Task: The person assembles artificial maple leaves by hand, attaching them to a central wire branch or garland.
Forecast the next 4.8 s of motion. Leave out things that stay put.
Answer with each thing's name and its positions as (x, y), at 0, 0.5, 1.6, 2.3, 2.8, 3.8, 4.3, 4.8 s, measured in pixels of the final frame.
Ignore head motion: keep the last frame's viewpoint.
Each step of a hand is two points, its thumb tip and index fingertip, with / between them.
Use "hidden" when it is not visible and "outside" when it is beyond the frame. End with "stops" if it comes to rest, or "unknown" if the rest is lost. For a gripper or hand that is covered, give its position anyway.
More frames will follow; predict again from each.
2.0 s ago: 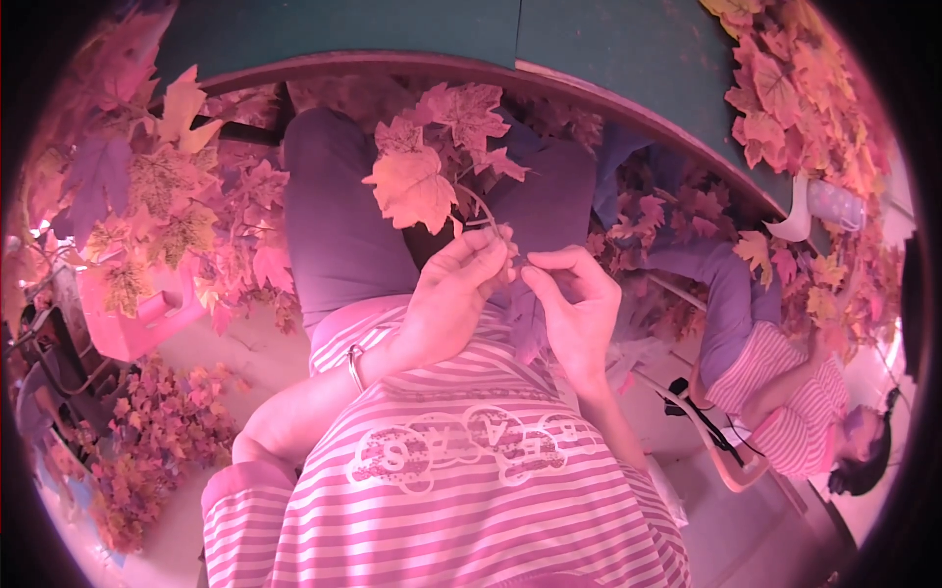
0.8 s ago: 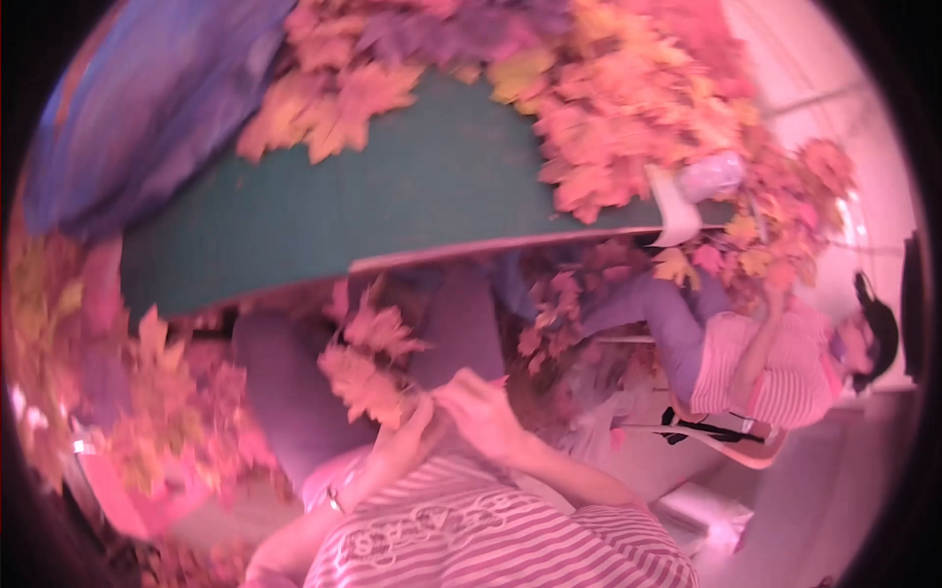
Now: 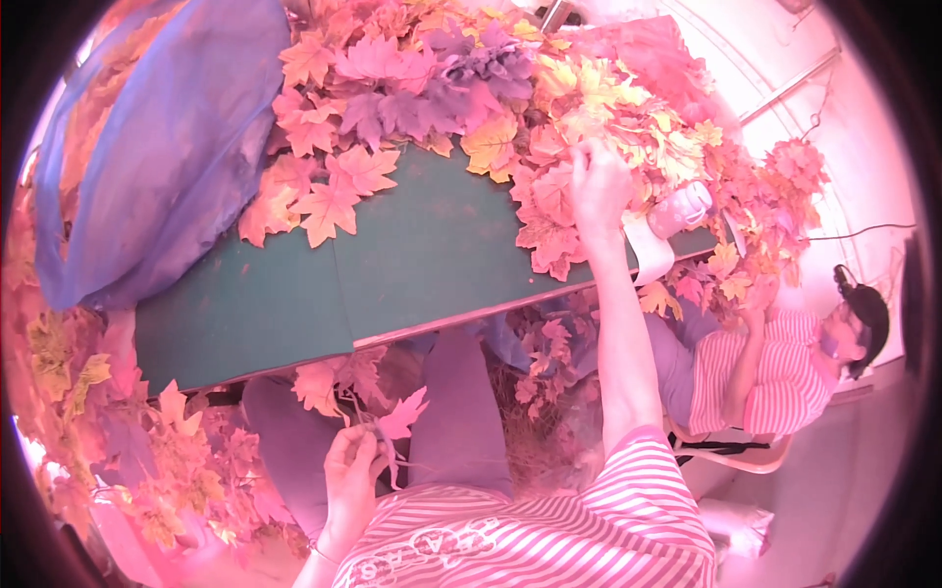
wire branch with maple leaves: (358, 400) (379, 393) (374, 403) (391, 405) (407, 418) (316, 404) (321, 416) (308, 428)
small orange maple leaf: (589, 126) (409, 483) (437, 477) (440, 477) (468, 460) (376, 421) (364, 432) (346, 452)
handful of pink maple leaves: hidden hidden hidden hidden hidden (120, 129) (138, 93) hidden
left hand: (370, 436)/(372, 429) (387, 439)/(394, 430) (390, 440)/(400, 433) (420, 452)/(432, 448) (428, 452)/(438, 444) (356, 446)/(350, 403) (333, 436)/(341, 425) (328, 459)/(340, 461)
right hand: (579, 148)/(583, 156) (397, 455)/(394, 445) (429, 450)/(422, 444) (438, 453)/(434, 445) (363, 165)/(362, 152) (154, 131)/(147, 70) (141, 107)/(146, 88) unknown

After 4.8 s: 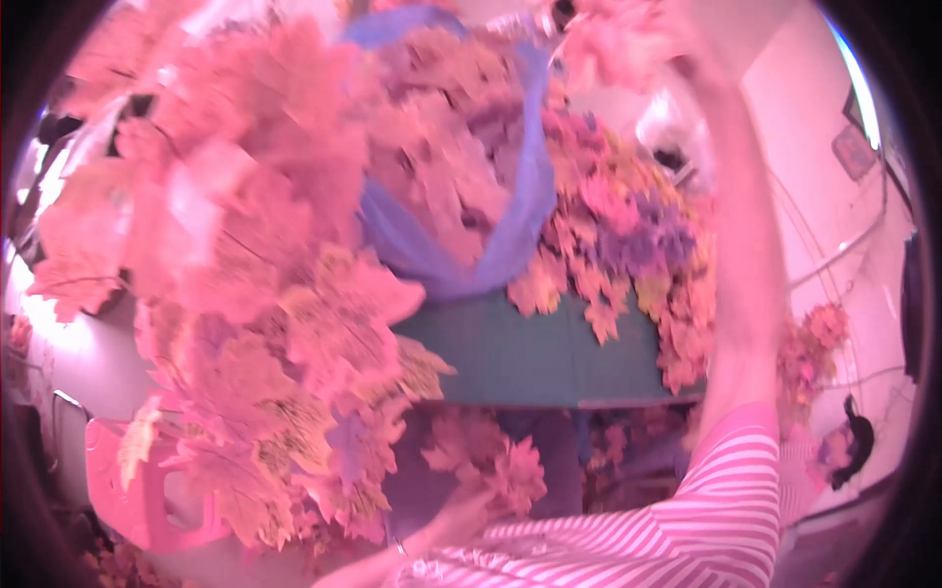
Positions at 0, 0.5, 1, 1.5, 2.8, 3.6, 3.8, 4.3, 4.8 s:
wire branch with maple leaves: (483, 459) (508, 470) (515, 467) (527, 451) (543, 456) (555, 453) (553, 458) (563, 447) (567, 455)
small orange maple leaf: (517, 482) (539, 502) (536, 487) (553, 472) (568, 462) (578, 453) (578, 454) hidden hidden
handful of pink maple leaves: (618, 44) (555, 307) (580, 309) stops
pink maple leaf: hidden hidden (605, 317) (638, 349) (579, 502) (581, 507) (579, 512) hidden hidden
left hand: (496, 486)/(505, 489) (517, 499)/(525, 505) (516, 490)/(521, 488) (539, 475)/(536, 475) (561, 472)/(559, 473) (567, 476)/(565, 478) (566, 475)/(566, 477) (563, 480)/(562, 480) (559, 478)/(558, 478)
right hand: (635, 71)/(638, 65) (556, 296)/(540, 256) (614, 288)/(618, 280) (658, 319)/(667, 323) (578, 481)/(582, 475) (580, 486)/(582, 480) (579, 486)/(582, 481) (573, 485)/(576, 477) (572, 481)/(575, 480)

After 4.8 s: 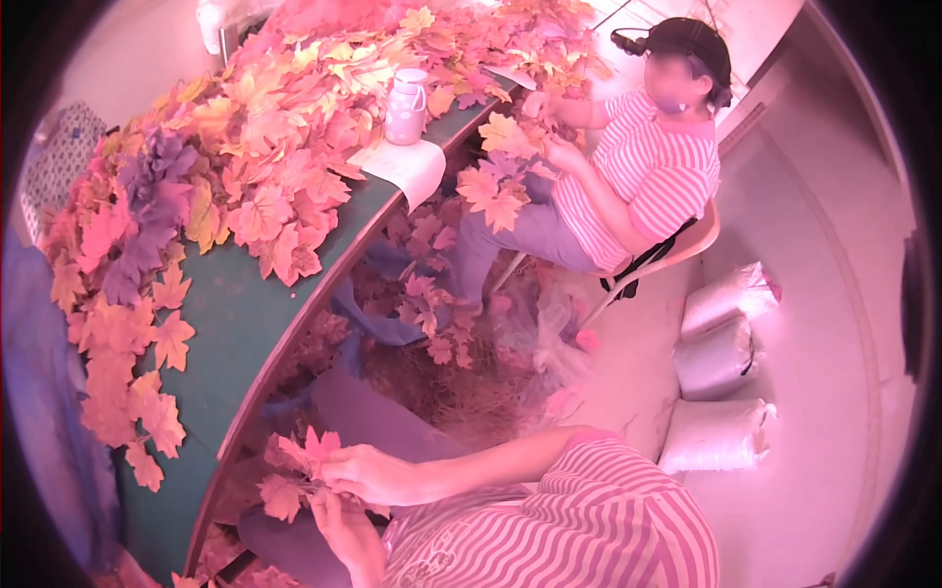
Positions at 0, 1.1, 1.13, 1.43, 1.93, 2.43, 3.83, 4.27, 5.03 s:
wire branch with maple leaves: (302, 470) (324, 475) (323, 476) (324, 476) (324, 476) (323, 476) (326, 477) (329, 478) (331, 482)
left hand: (325, 490)/(328, 487) (326, 496)/(333, 481) (325, 497)/(333, 482) (327, 498)/(335, 482) (326, 498)/(335, 480) (325, 497)/(336, 478) (330, 500)/(338, 483) (337, 499)/(337, 481) (364, 500)/(342, 475)

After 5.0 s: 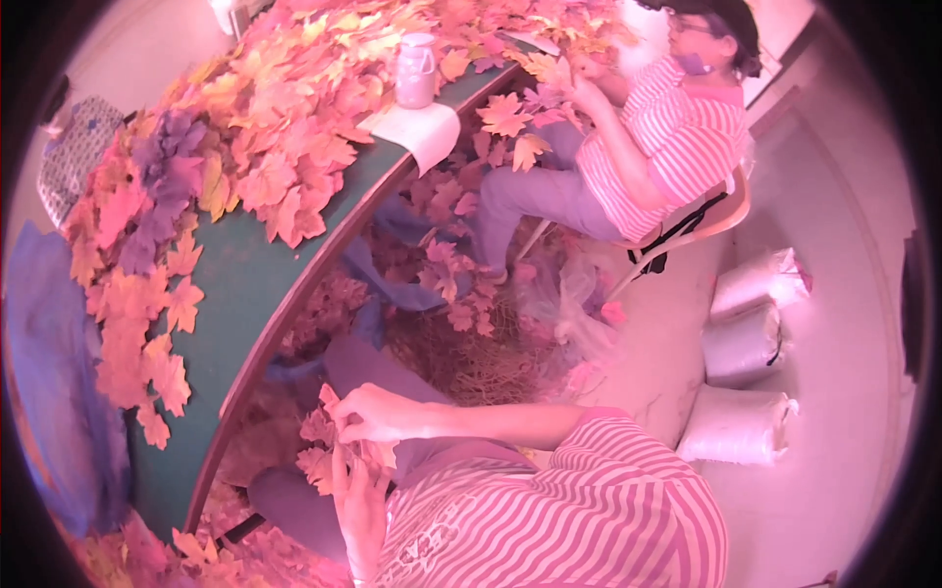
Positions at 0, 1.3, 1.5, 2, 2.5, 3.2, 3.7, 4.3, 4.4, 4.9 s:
wire branch with maple leaves: (330, 441) (347, 450) (353, 445) (342, 448) (334, 441) (322, 425) (313, 435) (292, 428) (286, 438) (295, 444)
pink maple leaf: hidden (426, 438) (436, 430) (414, 434) (395, 419) (378, 412) hidden hidden hidden hidden
yellow maple leaf: (215, 187) (215, 187) (215, 187) (215, 187) (215, 187) (215, 187) (215, 187) (215, 187) (215, 187) (163, 155)
left hand: (360, 461)/(343, 435) (417, 455)/(423, 452) (424, 455)/(428, 451) (409, 454)/(419, 446) (412, 460)/(414, 439) (370, 452)/(392, 439) (326, 461)/(333, 451) (304, 468)/(311, 457) (283, 486)/(290, 466) (277, 476)/(291, 468)
right hand: (346, 435)/(349, 429) (401, 432)/(383, 415) (381, 401)/(368, 390) (396, 426)/(359, 421) (383, 408)/(350, 402) (367, 399)/(342, 385) (276, 305)/(255, 295) (241, 139)/(243, 137) (206, 160)/(210, 164) (193, 122)/(193, 129)

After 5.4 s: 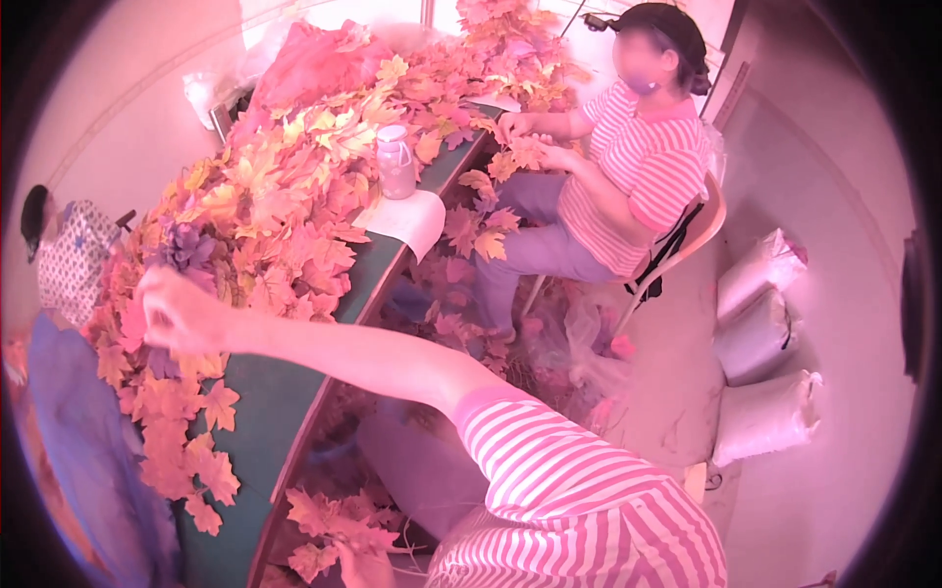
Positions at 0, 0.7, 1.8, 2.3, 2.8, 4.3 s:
wire branch with maple leaves: (339, 532) (324, 552) (337, 547) (331, 541) (344, 541) (347, 506)
yellow maple leaf: (144, 312) (412, 538) (427, 537) (421, 533) (419, 540) (355, 539)
left hand: (337, 543)/(345, 537) (360, 538)/(359, 530) (367, 534)/(377, 532) (372, 525)/(376, 522) (388, 560)/(388, 543) (358, 530)/(361, 526)
right hand: (149, 337)/(162, 329) (377, 527)/(361, 524) (391, 523)/(388, 519) (382, 521)/(378, 518) (389, 529)/(374, 536) (232, 170)/(232, 160)

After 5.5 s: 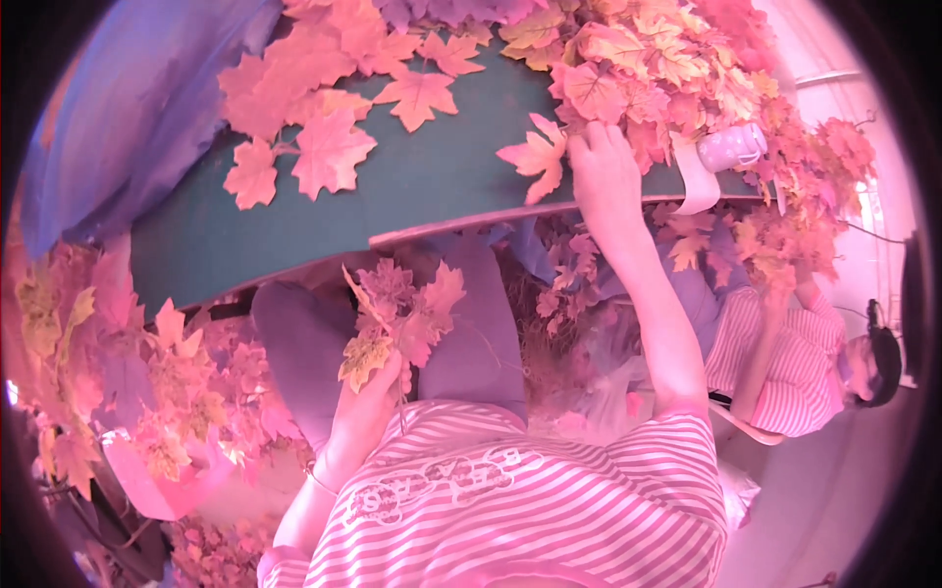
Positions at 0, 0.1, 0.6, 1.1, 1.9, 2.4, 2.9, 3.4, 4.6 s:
wire branch with maple leaves: (400, 316) (397, 318) (390, 322) (386, 327) (348, 342) (329, 346) (314, 345) (316, 348) (326, 324)
yellow maple leaf: (365, 357) (359, 358) (357, 361) (358, 363) (316, 384) (313, 392) (315, 396) (328, 397) (319, 356)
pale orange maple leaf: (536, 156) (531, 177) (516, 166) (516, 166) hidden hidden hidden hidden hidden
small pink maple leaf: hidden hidden hidden (569, 90) (401, 442) (383, 395) (359, 377) (352, 361) hidden
left hand: (392, 354)/(398, 349) (378, 349)/(400, 340) (379, 358)/(392, 343) (384, 361)/(385, 348) (334, 380)/(343, 374) (344, 376)/(355, 363) (339, 363)/(347, 352) (356, 368)/(352, 357) (357, 387)/(363, 378)
right hand: (583, 158)/(580, 146) (572, 158)/(571, 149) (536, 118)/(540, 118) (528, 111)/(557, 121) (424, 457)/(430, 445) (377, 394)/(380, 392) (373, 376)/(367, 368) (371, 375)/(367, 367) (355, 341)/(352, 337)

